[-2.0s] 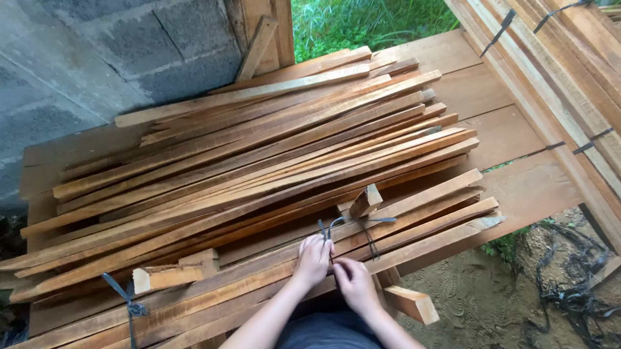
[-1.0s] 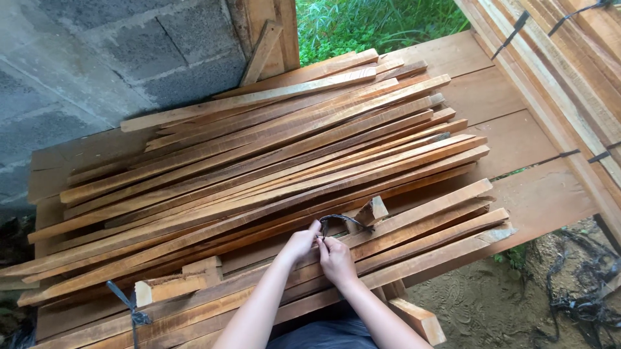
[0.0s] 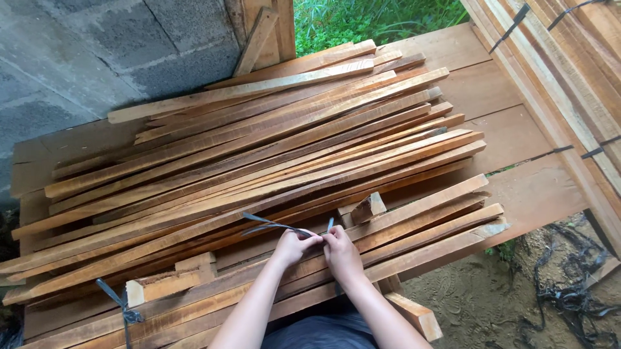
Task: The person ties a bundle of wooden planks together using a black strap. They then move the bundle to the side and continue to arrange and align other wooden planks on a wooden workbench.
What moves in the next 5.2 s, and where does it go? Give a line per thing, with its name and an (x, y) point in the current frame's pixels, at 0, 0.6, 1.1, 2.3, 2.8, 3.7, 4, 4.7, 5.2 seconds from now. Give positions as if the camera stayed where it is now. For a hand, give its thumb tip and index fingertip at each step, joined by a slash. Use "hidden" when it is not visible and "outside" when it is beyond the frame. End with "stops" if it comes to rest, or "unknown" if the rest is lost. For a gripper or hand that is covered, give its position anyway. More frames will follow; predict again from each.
left hand: (320, 241)/(320, 239) (315, 227)/(318, 237) (307, 223)/(313, 235) (317, 227)/(323, 236) (316, 221)/(320, 225) (325, 240)/(325, 243) (325, 227)/(328, 237) (319, 218)/(323, 226) (305, 217)/(314, 224)
right hand: (329, 245)/(323, 240) (323, 242)/(318, 235) (327, 257)/(324, 258) (330, 268)/(325, 263) (328, 253)/(323, 249) (326, 268)/(322, 258) (326, 267)/(323, 257) (332, 265)/(328, 257) (327, 233)/(321, 236)

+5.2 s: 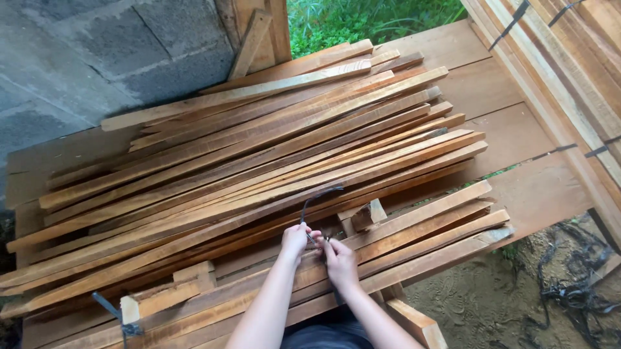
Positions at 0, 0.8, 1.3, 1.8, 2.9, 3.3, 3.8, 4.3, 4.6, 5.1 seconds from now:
black strap: (316, 239) (313, 241) (317, 245) (319, 243) (322, 248) stops
left hand: (301, 224)/(310, 232) (308, 244)/(319, 232) (305, 250)/(310, 248) (315, 247)/(316, 246) (317, 248)/(318, 246) (316, 241)/(316, 243) (311, 231)/(308, 234) (318, 230)/(315, 234) (315, 231)/(315, 242) (311, 224)/(311, 233)
right hand: (323, 242)/(316, 246) (316, 249)/(313, 250) (319, 244)/(315, 243) (316, 247)/(320, 242) (320, 250)/(324, 257) (322, 250)/(323, 250) (324, 272)/(328, 272) (327, 257)/(324, 260) (332, 251)/(327, 260) (329, 250)/(330, 243)

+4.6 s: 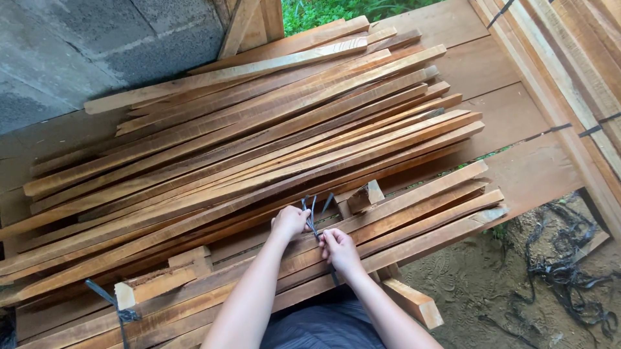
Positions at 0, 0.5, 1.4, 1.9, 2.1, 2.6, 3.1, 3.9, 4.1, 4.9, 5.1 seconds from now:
black strap: (315, 233) (314, 230) (312, 224) (312, 225) (310, 225) (311, 221) (313, 222) (309, 215) (309, 210) (312, 235) (312, 235)
left hand: (309, 212)/(308, 223) (305, 205)/(304, 214) (311, 228)/(311, 227) (313, 229)/(312, 230) (312, 227)/(312, 228) (315, 229)/(313, 229) (315, 230)/(313, 229) (312, 227)/(311, 228) (311, 228)/(312, 229) (295, 286)/(272, 258) (299, 302)/(273, 265)
right hand: (326, 231)/(321, 240) (323, 230)/(324, 223) (308, 213)/(308, 213) (309, 212)/(309, 213) (319, 224)/(314, 220) (316, 213)/(314, 214) (320, 203)/(320, 191) (309, 220)/(309, 221) (309, 217)/(309, 218) (314, 268)/(326, 237) (312, 275)/(327, 240)

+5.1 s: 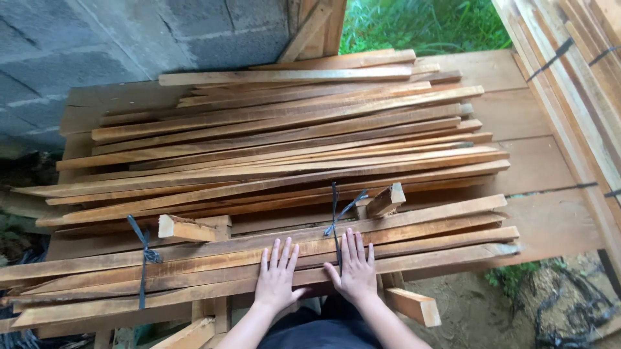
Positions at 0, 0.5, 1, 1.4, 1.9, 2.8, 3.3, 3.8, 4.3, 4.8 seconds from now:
bundle of wooden planks: (260, 264) (260, 264) (260, 264) (260, 264) (266, 259) (257, 271) (257, 298) (258, 301) (268, 282) (277, 284)
left hand: (307, 291)/(294, 245) (293, 289)/(292, 251) (261, 293)/(255, 249) (259, 294)/(258, 252) (263, 288)/(254, 247) (266, 308)/(262, 306) (276, 333)/(284, 330) (309, 320)/(311, 328) (367, 255)/(354, 260) (379, 255)/(360, 268)
right hand: (325, 266)/(347, 236) (327, 288)/(346, 244) (337, 285)/(344, 237) (339, 285)/(338, 239) (304, 263)/(316, 223) (271, 277)/(292, 248) (284, 316)/(301, 281) (296, 309)/(297, 269) (369, 287)/(355, 289) (377, 273)/(358, 271)

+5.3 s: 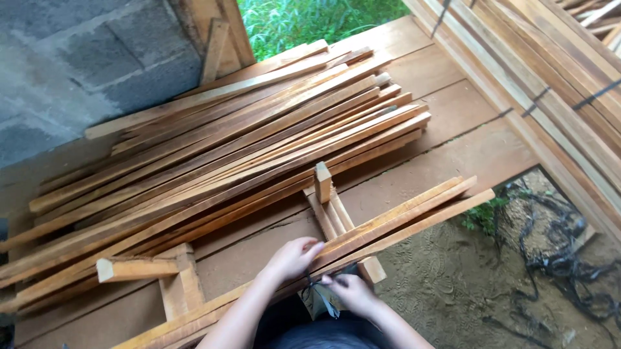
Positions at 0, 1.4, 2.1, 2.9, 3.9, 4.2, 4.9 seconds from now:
bundle of wooden planks: (254, 293) (212, 322) (163, 347) (171, 343) (213, 336) (209, 321) (206, 321)
left hand: (323, 245)/(315, 242) (264, 314)/(245, 284) outside outside (201, 342)/(223, 332) (202, 331)/(224, 321) (215, 331)/(230, 314)
right hand: (324, 280)/(332, 297) (252, 294)/(262, 284) outside (104, 348)/(118, 345) (219, 304)/(249, 311) (212, 295)/(243, 292) (209, 313)/(229, 278)

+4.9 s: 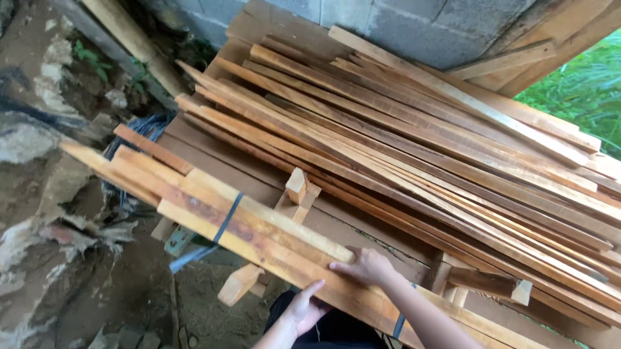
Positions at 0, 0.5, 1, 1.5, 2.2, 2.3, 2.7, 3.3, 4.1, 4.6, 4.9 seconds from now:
bundle of wooden planks: (315, 267) (311, 267) (312, 269) (341, 273) (376, 291) (375, 291) (373, 291) (360, 279) (342, 279) (329, 283) (318, 281)
left hand: (320, 284)/(331, 279) (321, 293)/(332, 288) (325, 293)/(327, 305) (403, 340)/(392, 346) (472, 340)/(450, 302) (471, 340)/(450, 302) (463, 338)/(449, 303) (366, 320)/(387, 296) (376, 324)/(399, 312) (330, 309)/(338, 295) (207, 220)/(189, 226)
right hand: (330, 269)/(351, 252) (326, 245)/(337, 254) (332, 243)/(352, 243) (421, 348)/(404, 346) outside/(421, 336) (457, 347)/(416, 336) (455, 348)/(417, 341) (410, 288)/(420, 285) (366, 256)/(368, 272) (314, 252)/(318, 247) (246, 221)/(255, 209)

